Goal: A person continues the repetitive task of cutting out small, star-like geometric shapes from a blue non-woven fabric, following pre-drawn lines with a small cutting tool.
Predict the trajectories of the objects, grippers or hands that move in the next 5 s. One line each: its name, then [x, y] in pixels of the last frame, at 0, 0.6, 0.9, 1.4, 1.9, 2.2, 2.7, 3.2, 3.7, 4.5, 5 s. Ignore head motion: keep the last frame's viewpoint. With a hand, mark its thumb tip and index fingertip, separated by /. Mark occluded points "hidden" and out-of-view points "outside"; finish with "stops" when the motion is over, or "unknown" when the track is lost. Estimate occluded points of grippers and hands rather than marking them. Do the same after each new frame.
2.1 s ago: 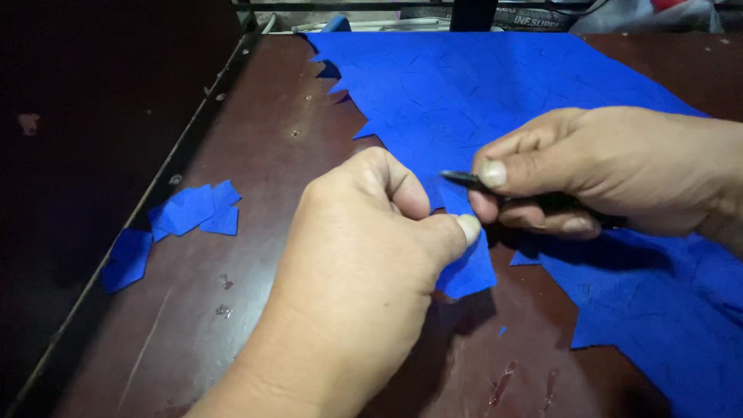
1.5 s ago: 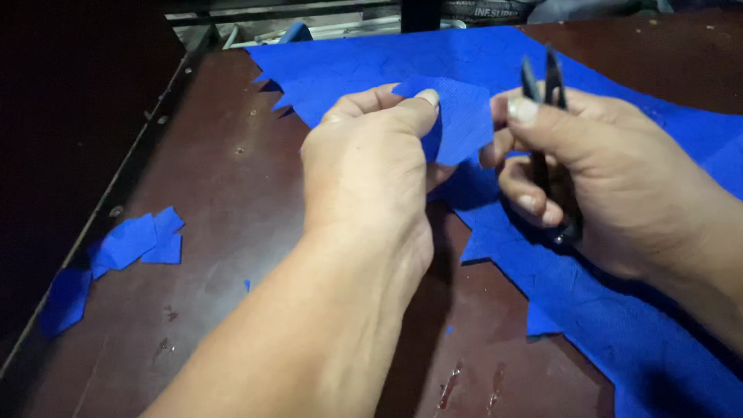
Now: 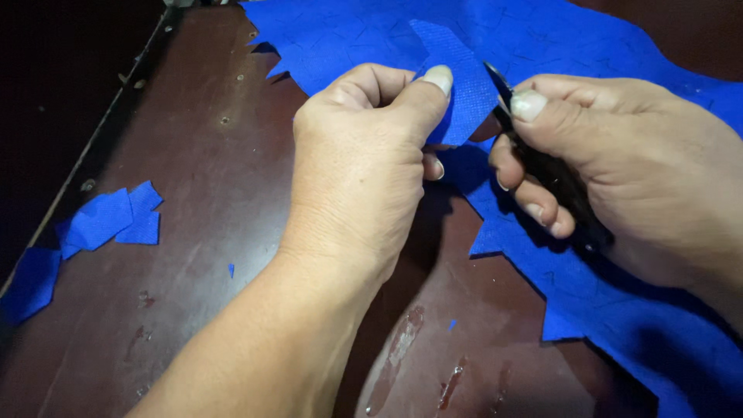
black thread snips: [546, 163] [545, 164] [544, 165] [545, 167] [545, 165] [549, 166] [581, 132] [588, 126] [535, 160] [545, 156] [546, 157]
small notched blue fabric piece: [462, 88] [473, 97] [472, 96] [472, 97] [479, 101] [485, 106] [487, 135] [489, 107] [446, 68] [461, 70] [466, 73]
left hand: [443, 69]/[439, 101] [455, 74]/[443, 121] [456, 75]/[443, 121] [457, 77]/[441, 125] [471, 84]/[453, 131] [476, 89]/[451, 134] [466, 147]/[476, 82] [470, 112]/[463, 111] [439, 75]/[408, 100] [462, 74]/[426, 123] [470, 77]/[427, 129]
right hand: [507, 94]/[504, 161] [505, 95]/[506, 142] [502, 98]/[507, 141] [502, 99]/[507, 143] [501, 96]/[507, 135] [504, 95]/[507, 124] [520, 101]/[534, 88] [532, 83]/[557, 79] [509, 90]/[472, 113] [509, 78]/[488, 120] [508, 79]/[494, 120]

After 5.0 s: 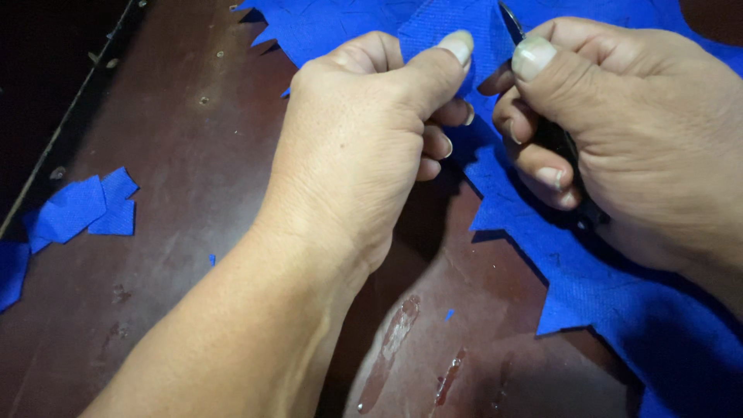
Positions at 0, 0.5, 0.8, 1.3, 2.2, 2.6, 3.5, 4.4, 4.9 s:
black thread snips: [551, 130] [553, 130] [553, 132] [556, 128] [593, 103] [544, 140] [536, 147] stops
small notched blue fabric piece: [462, 33] [466, 31] [469, 39] [476, 36] [489, 58] [411, 30] [432, 41] [441, 42] [445, 43]
left hand: [466, 39]/[419, 99] [470, 40]/[419, 100] [477, 45]/[433, 106] [485, 48]/[444, 109] [486, 82]/[464, 77] [412, 39]/[378, 54] [443, 57]/[425, 69] [452, 77]/[429, 77] [457, 82]/[438, 77]
right hand: [509, 43]/[494, 91] [511, 40]/[509, 94] [511, 46]/[525, 91] [513, 41]/[527, 86] [530, 47]/[550, 40] [508, 76]/[453, 108] [490, 71]/[463, 115] [493, 71]/[469, 114] [493, 75]/[476, 118]

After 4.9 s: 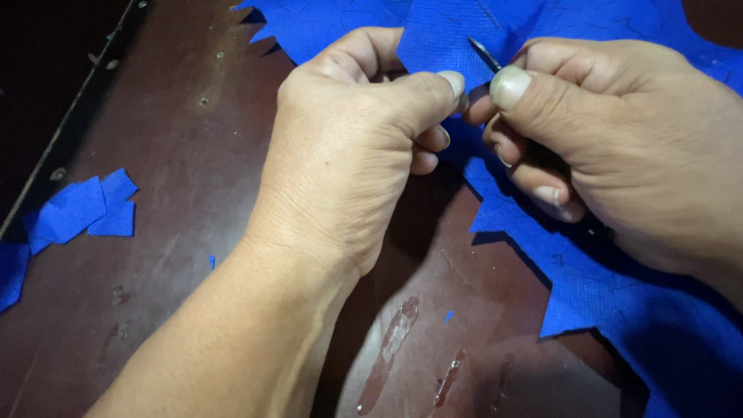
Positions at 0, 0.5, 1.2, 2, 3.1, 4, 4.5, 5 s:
small notched blue fabric piece: [446, 44] [404, 39] [422, 51] [437, 53] [435, 52] [443, 63] [441, 62] [418, 52]
left hand: [458, 83]/[439, 78] [410, 55]/[401, 62] [411, 55]/[408, 53] [422, 58]/[417, 43] [431, 45]/[411, 55] [439, 46]/[423, 65] [436, 42]/[420, 62] [409, 58]/[382, 51]
right hand: [494, 76]/[476, 119] [509, 78]/[459, 129] [481, 88]/[454, 140] [476, 93]/[456, 137] [494, 78]/[465, 130] [483, 89]/[489, 147] [485, 87]/[480, 140] [513, 72]/[464, 122]

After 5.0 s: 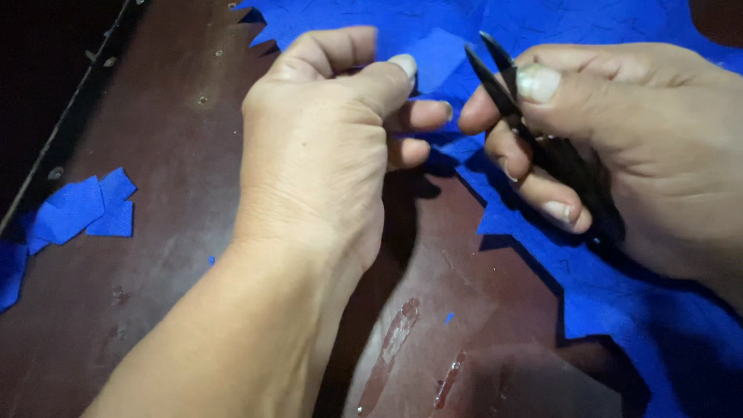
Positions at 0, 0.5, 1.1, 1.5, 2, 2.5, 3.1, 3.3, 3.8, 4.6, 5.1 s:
black thread snips: [546, 142] [535, 147] [535, 149] [542, 142] [535, 150] [531, 152] [532, 155] [532, 154] [540, 143] [537, 147] [537, 149]
small notched blue fabric piece: [420, 52] [438, 51] [435, 46] [423, 43] [442, 49] [440, 54] [446, 59] [444, 58] [430, 52] [437, 64] [448, 76]
left hand: [411, 58]/[384, 50] [446, 56]/[417, 70] [439, 49]/[403, 77] [423, 47]/[396, 65] [465, 58]/[432, 77] [458, 79]/[431, 85] [474, 79]/[439, 92] [474, 82]/[436, 94] [439, 58]/[419, 86] [428, 64]/[427, 64] [426, 50]/[437, 69]
right hand: [516, 73]/[466, 123] [493, 74]/[451, 128] [487, 69]/[458, 127] [501, 66]/[466, 118] [489, 77]/[483, 128] [486, 82]/[470, 124] [480, 80]/[484, 130] [481, 83]/[481, 131] [504, 66]/[468, 120] [500, 79]/[463, 129] [488, 79]/[465, 133]

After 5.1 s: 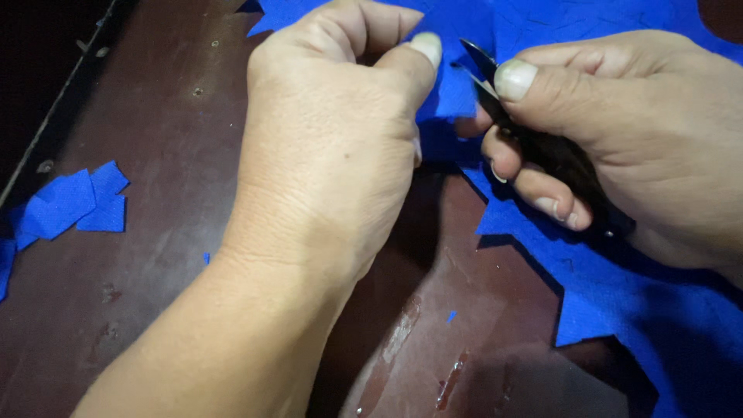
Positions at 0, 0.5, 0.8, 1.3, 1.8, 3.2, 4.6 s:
black thread snips: [543, 142] [539, 145] [540, 147] [540, 144] [539, 145] [546, 136] [606, 86]
small notched blue fabric piece: [453, 64] [461, 72] [462, 71] [459, 66] [461, 66] [468, 86] [496, 86]
left hand: [430, 37]/[442, 57] [446, 47]/[438, 62] [449, 44]/[438, 56] [434, 58]/[433, 51] [449, 47]/[435, 56] [449, 69]/[449, 61] [487, 85]/[481, 61]
right hand: [493, 69]/[468, 126] [486, 72]/[503, 152] [485, 73]/[505, 151] [490, 75]/[504, 132] [486, 69]/[508, 147] [506, 53]/[497, 107] [535, 81]/[526, 32]

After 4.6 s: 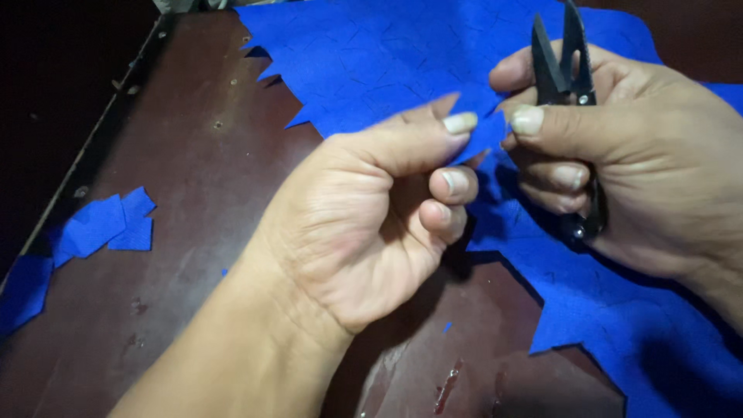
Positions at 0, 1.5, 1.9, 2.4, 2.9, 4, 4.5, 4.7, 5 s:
black thread snips: [571, 125] [535, 160] [524, 168] [522, 168] [524, 173] [561, 109] [647, 55] [676, 53] [656, 130]
large blue fabric sheet: [522, 157] [522, 157] [522, 157] [522, 157] [522, 157] [551, 144] [588, 120] [611, 121] [608, 150]
small notched blue fabric piece: [478, 125] [337, 104] [329, 98] [323, 120] [131, 185] [177, 213] stops
left hand: [469, 126]/[465, 106] [311, 89]/[343, 56] [314, 81]/[315, 44] [298, 111]/[312, 81] [101, 173]/[129, 122] [433, 177]/[396, 157] [433, 79]/[396, 95] [454, 68]/[441, 96] [470, 109]/[452, 124]
right hand: [511, 121]/[503, 80] [509, 101]/[455, 105] [503, 105]/[445, 114] [498, 115]/[445, 116] [497, 113]/[446, 117] [529, 147]/[533, 102] [598, 85]/[597, 66] [614, 84]/[612, 76] [617, 161]/[605, 141]

